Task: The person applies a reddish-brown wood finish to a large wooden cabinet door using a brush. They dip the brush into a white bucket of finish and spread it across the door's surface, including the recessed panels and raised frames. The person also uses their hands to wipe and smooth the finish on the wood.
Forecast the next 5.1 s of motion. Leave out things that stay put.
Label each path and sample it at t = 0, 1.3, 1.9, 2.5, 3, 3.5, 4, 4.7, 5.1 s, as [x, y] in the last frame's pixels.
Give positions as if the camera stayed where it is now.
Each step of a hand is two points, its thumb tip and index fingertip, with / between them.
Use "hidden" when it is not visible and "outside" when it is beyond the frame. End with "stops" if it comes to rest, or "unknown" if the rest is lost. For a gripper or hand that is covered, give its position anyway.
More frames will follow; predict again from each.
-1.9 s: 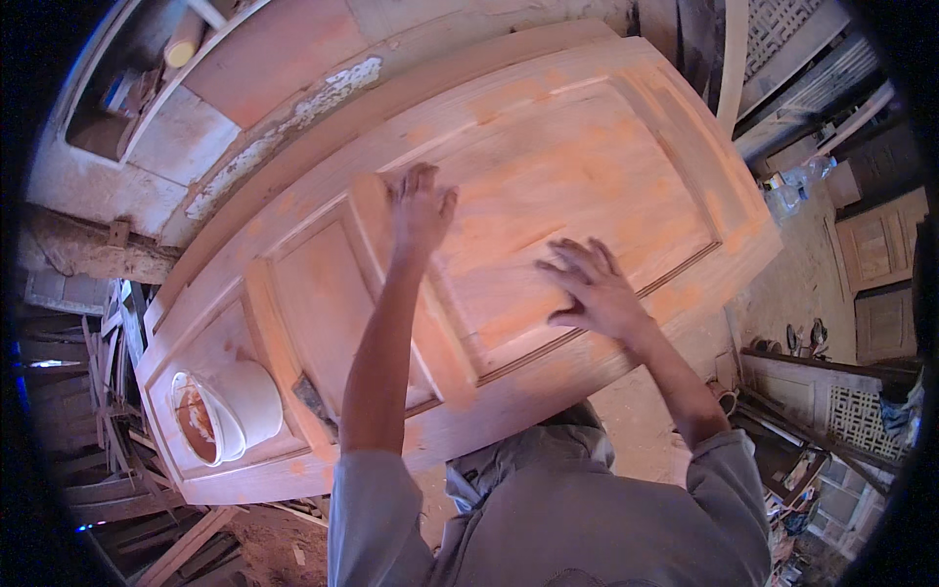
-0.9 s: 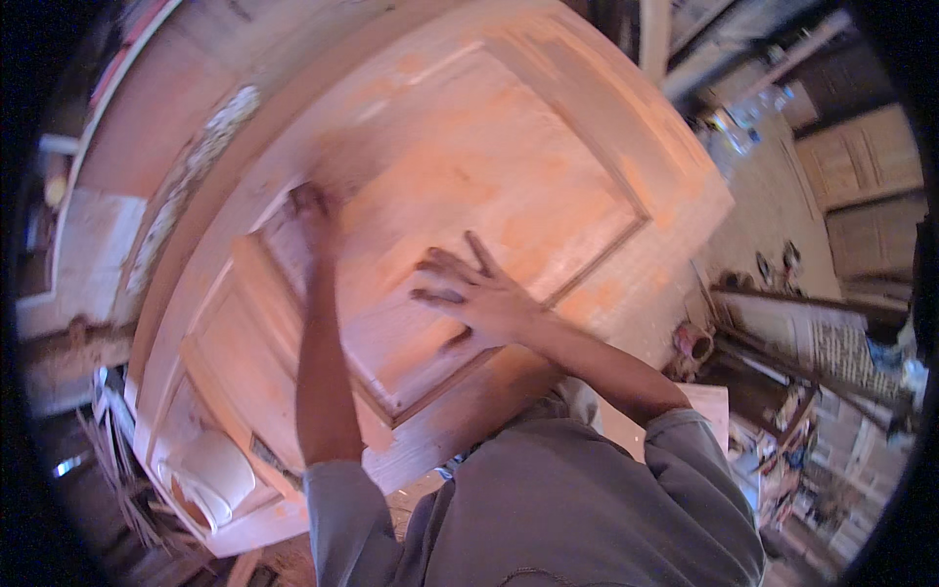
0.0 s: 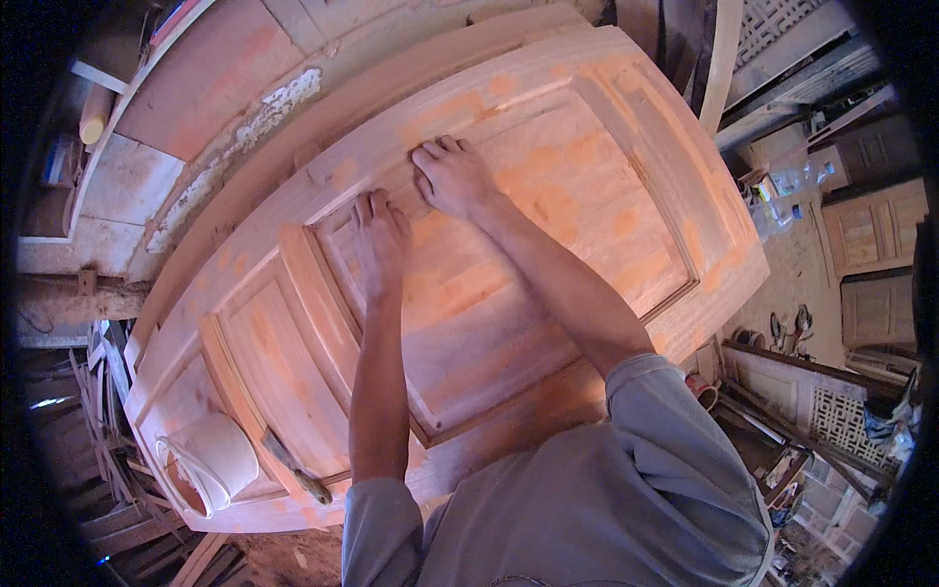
left hand: [390, 204]/[384, 191] [367, 207]/[355, 205] [360, 212]/[352, 212] [400, 274]/[371, 246] [465, 422]/[406, 382] [453, 421]/[369, 401] [457, 424]/[375, 403] [449, 415]/[374, 395] [453, 432]/[380, 416]
right hand: [419, 173]/[419, 158] [426, 252]/[428, 220] [395, 193]/[396, 175] [398, 191]/[398, 172] [471, 416]/[444, 385] [470, 417]/[443, 390] [470, 418]/[445, 390] [360, 221]/[372, 204] [361, 214]/[372, 191]

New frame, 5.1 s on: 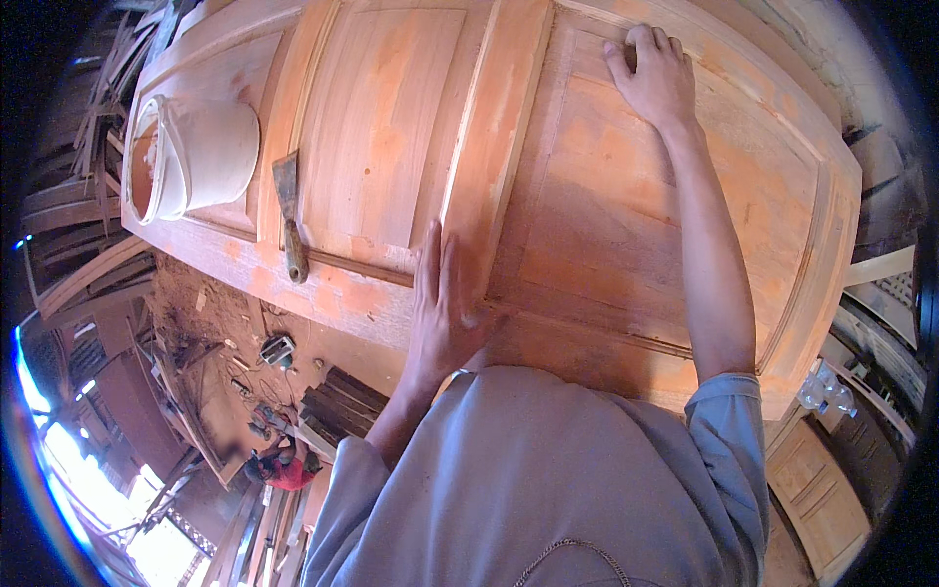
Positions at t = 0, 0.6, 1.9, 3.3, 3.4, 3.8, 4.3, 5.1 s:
left hand: [506, 308]/[456, 234] [509, 298]/[436, 246] [511, 285]/[448, 225] [511, 288]/[448, 227] [512, 291]/[448, 231] [507, 277]/[447, 220] [384, 277]/[343, 253] [388, 325]/[349, 299]
right hand: [608, 47]/[631, 43] [608, 41]/[637, 42] [568, 39]/[600, 33] [541, 299]/[552, 247] [541, 302]/[551, 250] [540, 287]/[557, 232] [730, 331]/[753, 314] [558, 309]/[563, 287]

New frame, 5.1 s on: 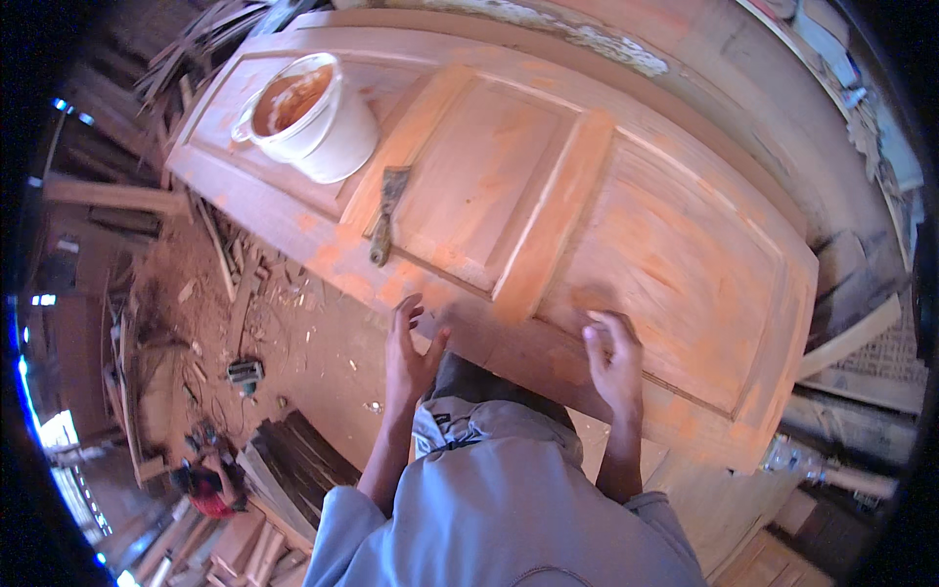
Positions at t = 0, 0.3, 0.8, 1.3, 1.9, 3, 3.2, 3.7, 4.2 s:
left hand: [440, 329]/[413, 298] [410, 320]/[386, 292] [428, 265]/[408, 218] [436, 264]/[413, 231] [430, 265]/[410, 228] [423, 270]/[388, 211] [422, 266]/[391, 206] [417, 273]/[388, 213] [408, 283]/[371, 228]
right hand: [589, 332]/[593, 317] [551, 323]/[561, 309] [531, 124]/[552, 118] [519, 113]/[547, 111] [521, 113]/[547, 111] [598, 79]/[606, 97] [657, 69]/[654, 89] [698, 124]/[684, 141] [692, 191]/[693, 193]

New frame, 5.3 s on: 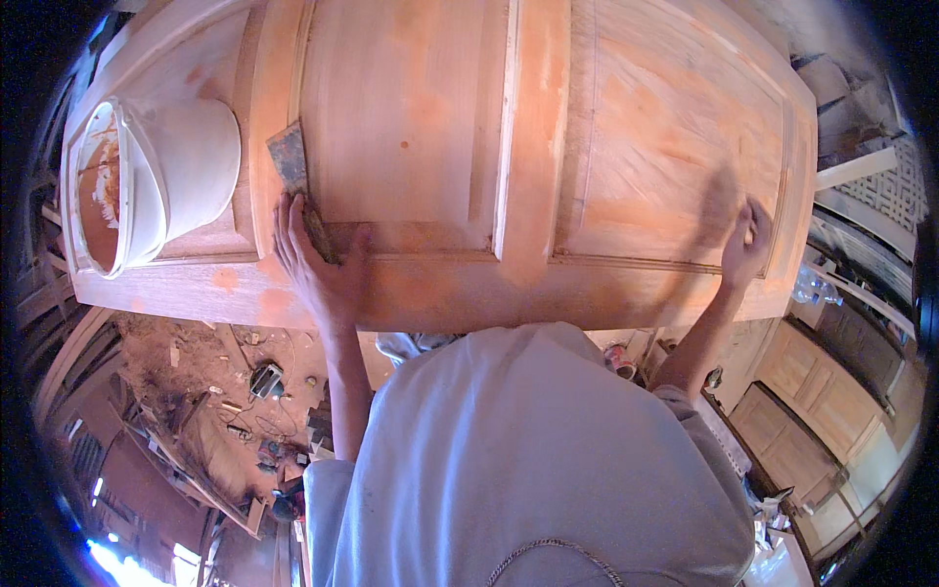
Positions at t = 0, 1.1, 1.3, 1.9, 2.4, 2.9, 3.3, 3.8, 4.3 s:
left hand: [365, 225]/[298, 196] [323, 250]/[315, 237] [340, 239]/[305, 204] [335, 226]/[263, 181] [341, 227]/[269, 181] [344, 231]/[273, 183] [343, 230]/[274, 183] [367, 236]/[323, 204] [375, 209]/[330, 192]
right hand: [744, 208]/[747, 200] [726, 274]/[736, 268] [722, 266]/[732, 264] [461, 239]/[497, 215] [459, 228]/[489, 184] [460, 233]/[485, 195] [457, 234]/[487, 194] [547, 257]/[564, 235] [510, 294]/[514, 285]

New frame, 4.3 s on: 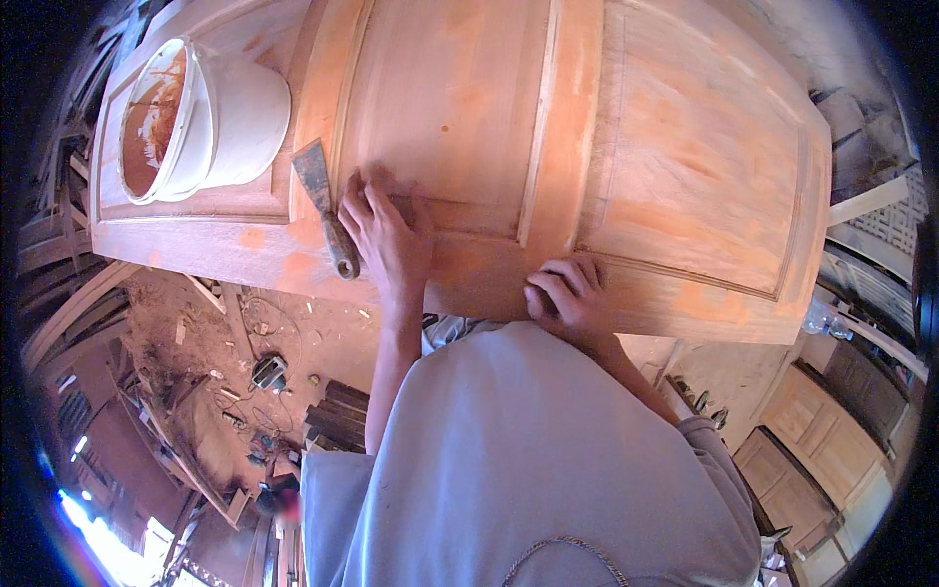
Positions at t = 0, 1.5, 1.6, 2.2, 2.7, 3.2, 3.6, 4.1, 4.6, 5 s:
left hand: [412, 190]/[373, 168] [412, 202]/[379, 194] [411, 202]/[379, 195] [412, 213]/[370, 191] [407, 229]/[373, 202] [469, 231]/[445, 197] [580, 283]/[582, 237] [592, 267]/[576, 218] [582, 256]/[571, 215] [590, 253]/[576, 212]
right hand: [531, 291]/[536, 281] [496, 272]/[503, 225] [495, 272]/[504, 226] [569, 276]/[577, 247] [666, 279]/[676, 268] [641, 279]/[671, 257] [665, 287]/[683, 271] [755, 277]/[772, 278] [751, 274]/[764, 280] [753, 275]/[763, 279]

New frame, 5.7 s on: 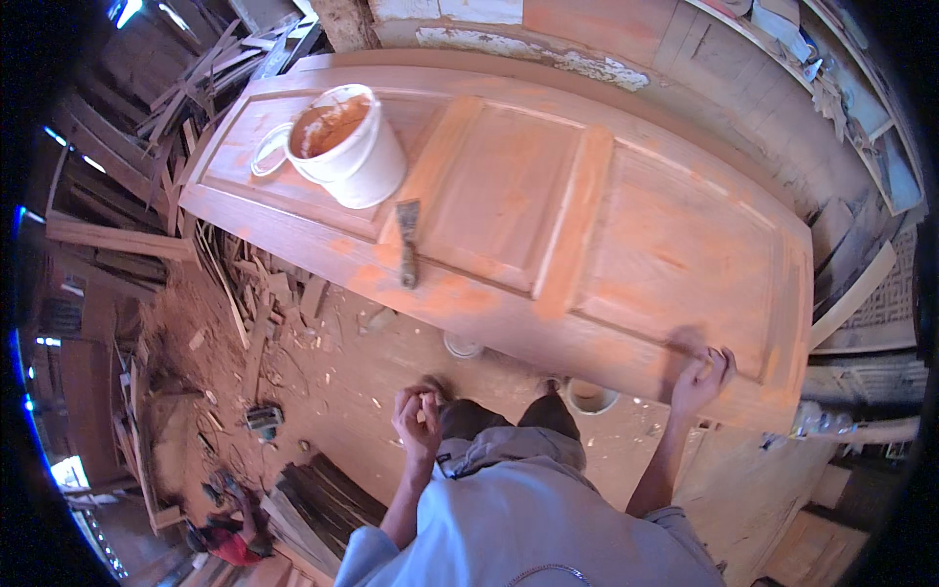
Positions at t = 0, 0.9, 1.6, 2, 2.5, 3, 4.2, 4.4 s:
white plastic bucket of reddish-brown finish: [348, 147] [348, 147] [351, 147] [361, 145] [429, 137] [468, 135] stops
left hand: [432, 394]/[434, 397] [305, 398]/[299, 378] [253, 164]/[255, 166] [328, 177]/[349, 174] [380, 159]/[403, 139] [367, 125]/[370, 117] [418, 122]/[418, 110] [416, 119]/[415, 110]
right hand: [703, 354]/[712, 349] [375, 240]/[399, 227] [404, 158]/[398, 164] [399, 136]/[396, 143] [506, 158]/[514, 166] [426, 235]/[440, 235] [356, 239]/[367, 241] [353, 228]/[368, 222]

